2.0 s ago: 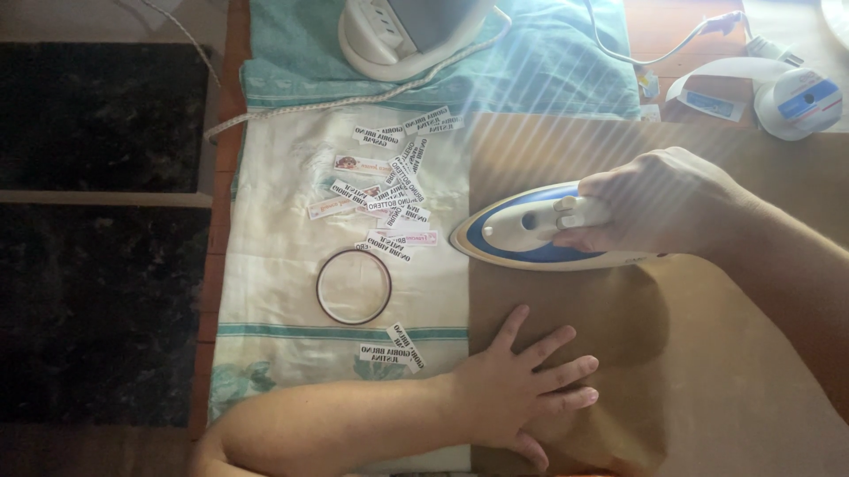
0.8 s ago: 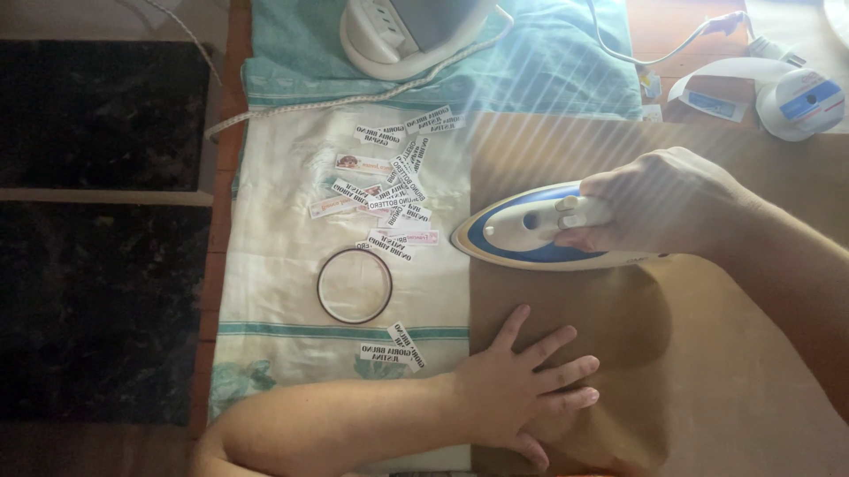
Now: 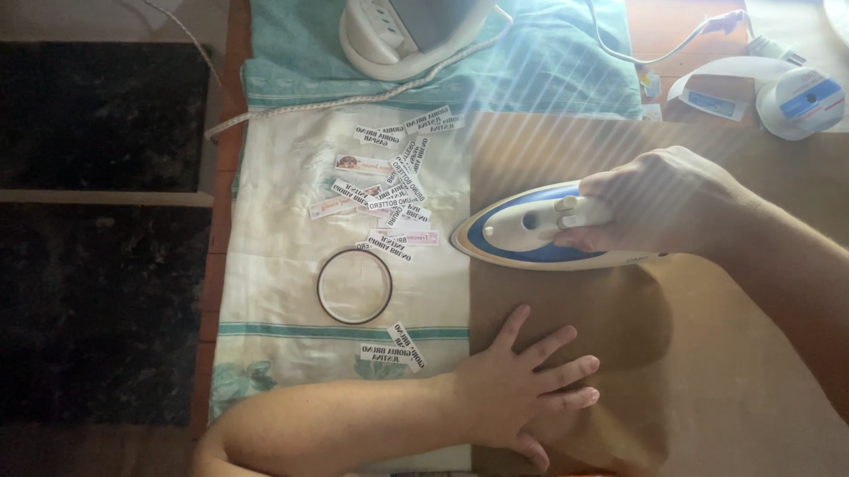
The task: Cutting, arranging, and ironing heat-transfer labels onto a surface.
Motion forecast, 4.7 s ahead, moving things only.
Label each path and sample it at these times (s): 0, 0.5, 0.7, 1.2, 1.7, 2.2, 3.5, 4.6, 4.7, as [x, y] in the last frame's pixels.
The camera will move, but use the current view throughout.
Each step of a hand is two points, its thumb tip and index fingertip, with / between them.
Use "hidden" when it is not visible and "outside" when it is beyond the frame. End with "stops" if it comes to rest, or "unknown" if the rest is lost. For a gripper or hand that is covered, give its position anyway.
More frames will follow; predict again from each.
right hand: [569, 250]/[587, 212] [555, 243]/[611, 217] [552, 243]/[610, 219] [563, 246]/[608, 211] [560, 244]/[613, 215] stops

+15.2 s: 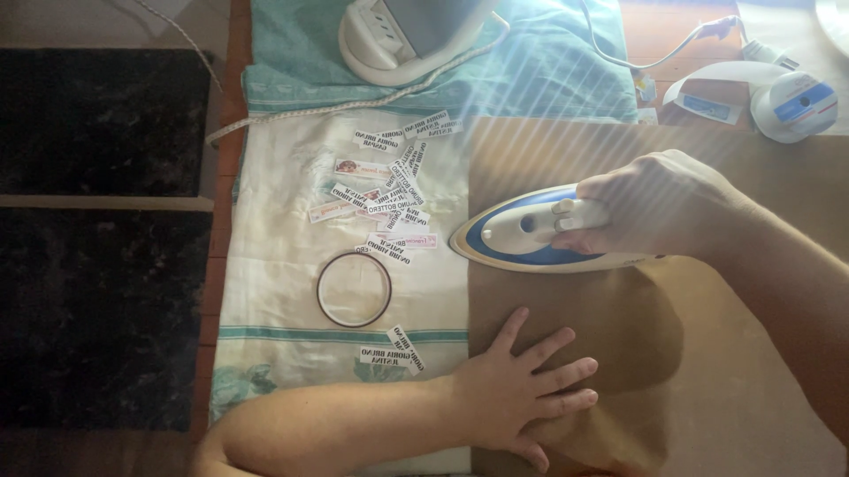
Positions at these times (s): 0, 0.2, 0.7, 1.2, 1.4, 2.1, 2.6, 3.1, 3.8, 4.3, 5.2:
right hand: [561, 249]/[605, 213] [554, 246]/[612, 218] [555, 246]/[610, 219] [556, 247]/[612, 218] [559, 249]/[598, 217] [558, 248]/[611, 215] [556, 246]/[612, 219] [571, 249]/[554, 214] [566, 248]/[572, 210] [573, 254]/[549, 221] [550, 246]/[607, 220]

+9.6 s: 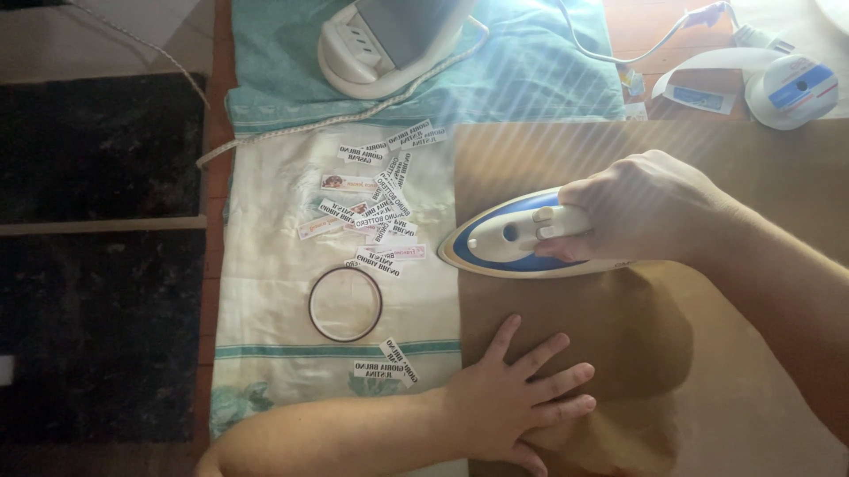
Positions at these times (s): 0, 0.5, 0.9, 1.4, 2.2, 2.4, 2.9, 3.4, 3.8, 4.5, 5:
right hand: [534, 253]/[597, 227] [535, 255]/[593, 228] [537, 255]/[595, 226] [534, 254]/[597, 227] [535, 255]/[595, 227] [533, 253]/[595, 227] [536, 254]/[599, 227] [536, 255]/[595, 226] [536, 255]/[596, 227] [557, 260]/[582, 225] [568, 262]/[539, 233]

